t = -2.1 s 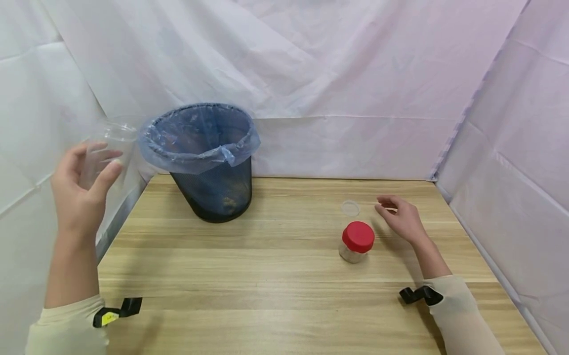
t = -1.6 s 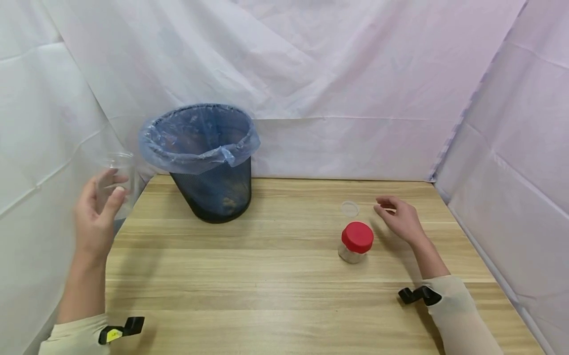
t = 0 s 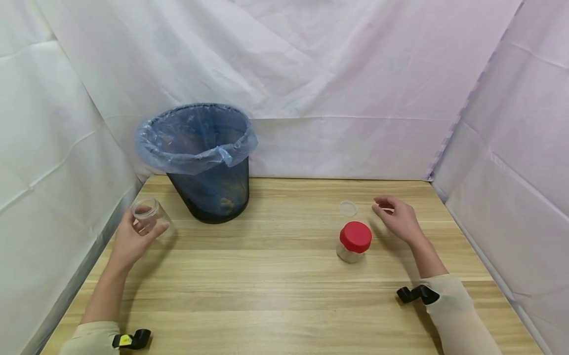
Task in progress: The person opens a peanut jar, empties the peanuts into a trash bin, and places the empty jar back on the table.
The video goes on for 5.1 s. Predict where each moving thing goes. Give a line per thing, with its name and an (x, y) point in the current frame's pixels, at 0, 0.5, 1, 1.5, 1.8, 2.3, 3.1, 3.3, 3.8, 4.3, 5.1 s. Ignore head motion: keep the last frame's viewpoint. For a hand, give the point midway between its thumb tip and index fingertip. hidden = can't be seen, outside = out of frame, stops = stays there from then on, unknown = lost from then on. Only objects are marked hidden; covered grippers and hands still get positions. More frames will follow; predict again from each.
left hand: (155, 218) (159, 221) (162, 223) (161, 223) (155, 216) (138, 202) (210, 211) (229, 208) (255, 199) (263, 199) (265, 201)

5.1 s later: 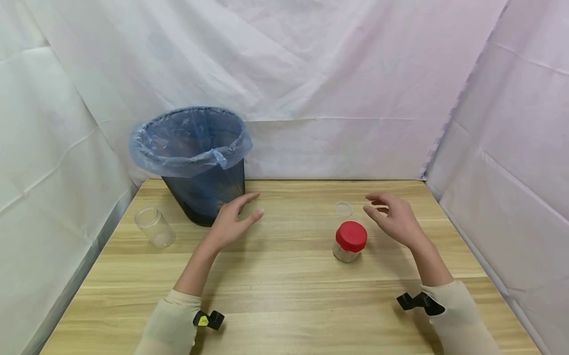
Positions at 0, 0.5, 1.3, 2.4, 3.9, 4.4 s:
clear peanut jar: (348, 248) (348, 248) (347, 247) (345, 245) (319, 218) (309, 222)
red jar lid: (351, 235) (351, 235) (351, 235) (351, 231) (338, 211) (328, 214)
left hand: (261, 203) (262, 204) (263, 207) (268, 210) (307, 223) (314, 225)
right hand: (367, 203) (354, 220) (344, 236) (346, 231) (334, 208) (326, 210)

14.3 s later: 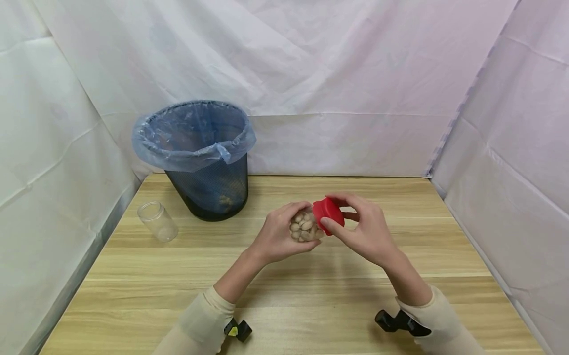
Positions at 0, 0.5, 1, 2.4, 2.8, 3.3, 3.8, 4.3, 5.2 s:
clear peanut jar: (309, 223) (309, 223) (310, 224) (309, 217) (301, 212) (296, 208) (292, 205) stops
red jar lid: (329, 215) (329, 215) (330, 217) (341, 204) (351, 200) (351, 204) (345, 212) (343, 218) (343, 218)
left hand: (316, 227) (316, 227) (316, 228) (311, 223) (304, 216) (301, 212) (298, 209) (294, 206) (293, 206)
right hand: (324, 210) (326, 209) (326, 210) (342, 195) (356, 194) (353, 196) (350, 210) (349, 219) (350, 220)

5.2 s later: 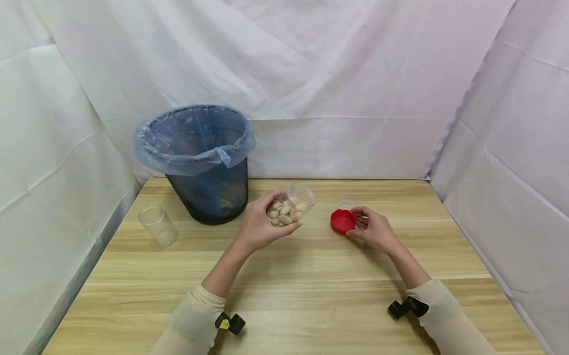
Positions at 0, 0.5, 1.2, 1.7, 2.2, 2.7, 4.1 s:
clear peanut jar: (290, 206) (290, 206) (290, 207) (290, 206) (286, 204) (286, 204) (267, 192)
red jar lid: (343, 221) (342, 221) (344, 215) (349, 214) (351, 213) (350, 218) (348, 226)
left hand: (293, 209) (293, 209) (292, 209) (292, 208) (289, 206) (289, 206) (272, 195)
right hand: (350, 223) (350, 222) (351, 214) (356, 210) (352, 209) (347, 216) (364, 205)

